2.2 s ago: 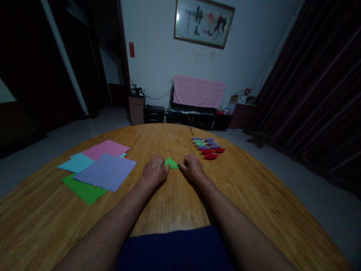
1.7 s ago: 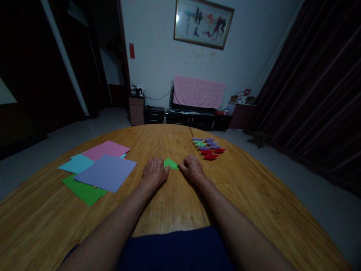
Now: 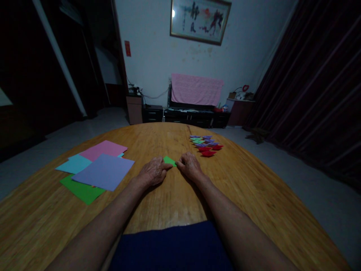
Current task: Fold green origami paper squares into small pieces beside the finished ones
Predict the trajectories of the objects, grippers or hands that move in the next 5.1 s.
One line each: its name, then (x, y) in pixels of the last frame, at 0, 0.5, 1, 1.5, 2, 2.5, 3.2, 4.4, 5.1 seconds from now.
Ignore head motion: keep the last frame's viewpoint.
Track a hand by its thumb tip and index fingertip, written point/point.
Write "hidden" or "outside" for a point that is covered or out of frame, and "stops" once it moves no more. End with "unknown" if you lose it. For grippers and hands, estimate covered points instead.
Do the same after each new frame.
folded green origami paper: (170, 162) (171, 162) (169, 161) (167, 163) (167, 163) (167, 162) (165, 152) hidden (173, 170)
left hand: (165, 170)/(172, 168) (165, 170)/(173, 167) (164, 170)/(171, 169) (155, 168)/(162, 169) (155, 169)/(161, 167) (155, 169)/(162, 168) (155, 159)/(156, 161) (166, 156)/(165, 158) (166, 158)/(165, 166)
right hand: (178, 162)/(180, 164) (181, 159)/(181, 162) (176, 163)/(175, 160) (179, 162)/(175, 161) (177, 163)/(175, 160) (173, 166)/(175, 164) (177, 157)/(179, 153) unknown

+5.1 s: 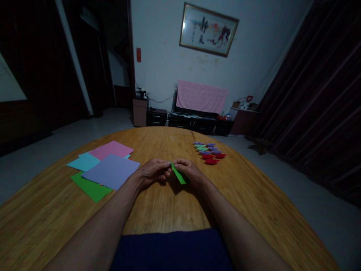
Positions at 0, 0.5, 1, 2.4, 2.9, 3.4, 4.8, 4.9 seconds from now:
folded green origami paper: (178, 175) (179, 177) (177, 179) (177, 180) (176, 181) (177, 183) (177, 178) (178, 177)
left hand: (172, 163)/(170, 170) (173, 166)/(170, 172) (170, 169)/(168, 171) (171, 168)/(168, 170) (171, 170)/(168, 171) (171, 168)/(169, 172) (173, 163)/(170, 162) (172, 161)/(170, 161)
right hand: (174, 165)/(173, 165) (174, 167)/(173, 167) (173, 165)/(174, 171) (172, 166)/(176, 171) (171, 166)/(176, 172) (171, 168)/(176, 172) (174, 164)/(176, 167) (176, 162)/(177, 166)

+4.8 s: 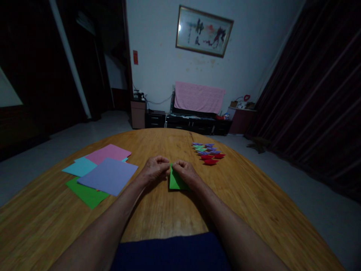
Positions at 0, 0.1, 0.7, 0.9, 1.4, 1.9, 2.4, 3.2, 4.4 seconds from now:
folded green origami paper: (176, 181) (176, 179) (175, 179) (176, 179) (175, 182) (174, 179) (173, 179) (171, 159) (174, 169)
left hand: (171, 165)/(168, 164) (170, 163)/(168, 163) (174, 164)/(172, 167) (173, 165)/(171, 167) (170, 167)/(168, 171) (170, 165)/(167, 169) (169, 166)/(166, 168) (160, 155)/(158, 157) (170, 160)/(167, 162)
right hand: (172, 166)/(174, 169) (174, 164)/(175, 168) (173, 164)/(176, 168) (172, 164)/(175, 168) (169, 165)/(172, 171) (169, 167)/(172, 171) (168, 168)/(171, 172) (185, 152)/(182, 156) unknown

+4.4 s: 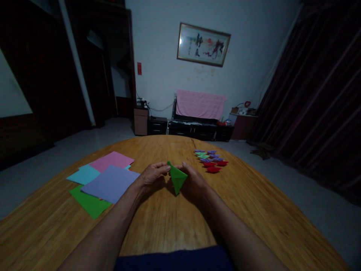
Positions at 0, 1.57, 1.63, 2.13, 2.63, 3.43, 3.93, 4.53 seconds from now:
folded green origami paper: (177, 178) (177, 184) (177, 185) (175, 188) (176, 189) stops
left hand: (173, 169)/(170, 170) (172, 170)/(171, 173) (172, 171)/(171, 174) (171, 174)/(169, 175) (174, 175)/(171, 177) stops

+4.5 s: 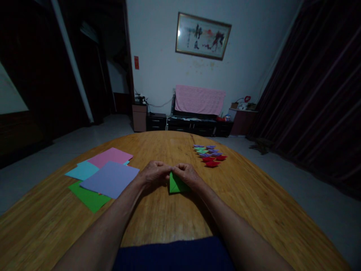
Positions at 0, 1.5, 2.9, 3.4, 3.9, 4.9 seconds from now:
left hand: (173, 167)/(168, 173) (173, 165)/(173, 167) (172, 167)/(168, 171) stops

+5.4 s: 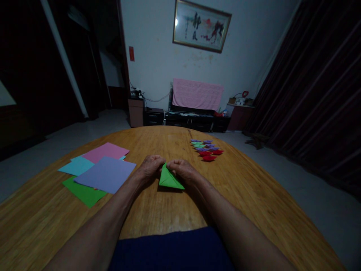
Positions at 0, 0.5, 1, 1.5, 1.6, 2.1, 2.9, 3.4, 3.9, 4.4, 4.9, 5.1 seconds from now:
folded green origami paper: (168, 179) (168, 180) (169, 177) (169, 176) (169, 178) (170, 177) (173, 175) (170, 174) (169, 172) stops
left hand: (166, 164)/(161, 167) (166, 165)/(161, 168) (166, 163)/(162, 165) (168, 158)/(163, 164) (169, 159)/(162, 165) (167, 159)/(162, 164) (166, 155)/(164, 161) (170, 159)/(168, 161) (170, 161)/(170, 163) (170, 160)/(170, 162) (170, 160)/(168, 159) (171, 160)/(168, 159)
right hand: (167, 165)/(171, 170) (167, 166)/(171, 171) (167, 165)/(172, 168) (169, 163)/(174, 168) (169, 164)/(174, 169) (168, 162)/(167, 167) (173, 163)/(164, 169) (169, 164)/(168, 164) stops

